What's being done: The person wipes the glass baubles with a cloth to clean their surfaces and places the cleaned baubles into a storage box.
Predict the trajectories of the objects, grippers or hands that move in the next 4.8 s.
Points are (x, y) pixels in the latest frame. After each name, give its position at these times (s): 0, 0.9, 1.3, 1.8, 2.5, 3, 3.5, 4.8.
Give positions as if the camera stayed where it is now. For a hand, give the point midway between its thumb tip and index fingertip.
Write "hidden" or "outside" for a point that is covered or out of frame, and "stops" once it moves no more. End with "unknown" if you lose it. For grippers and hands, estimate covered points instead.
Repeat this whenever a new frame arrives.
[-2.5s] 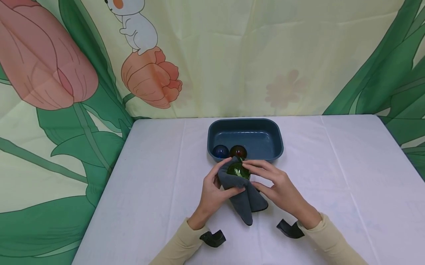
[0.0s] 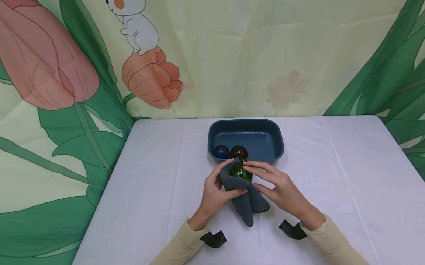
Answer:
green glass bauble: (240, 173) (241, 173) (241, 172) (241, 172) (248, 174) (263, 161) (266, 153) hidden
dark grey cloth: (244, 194) (244, 194) (245, 193) (244, 192) (248, 191) (249, 183) (245, 184) hidden
right hand: (253, 180) (253, 181) (253, 176) (253, 178) (253, 178) (265, 165) (268, 155) unknown

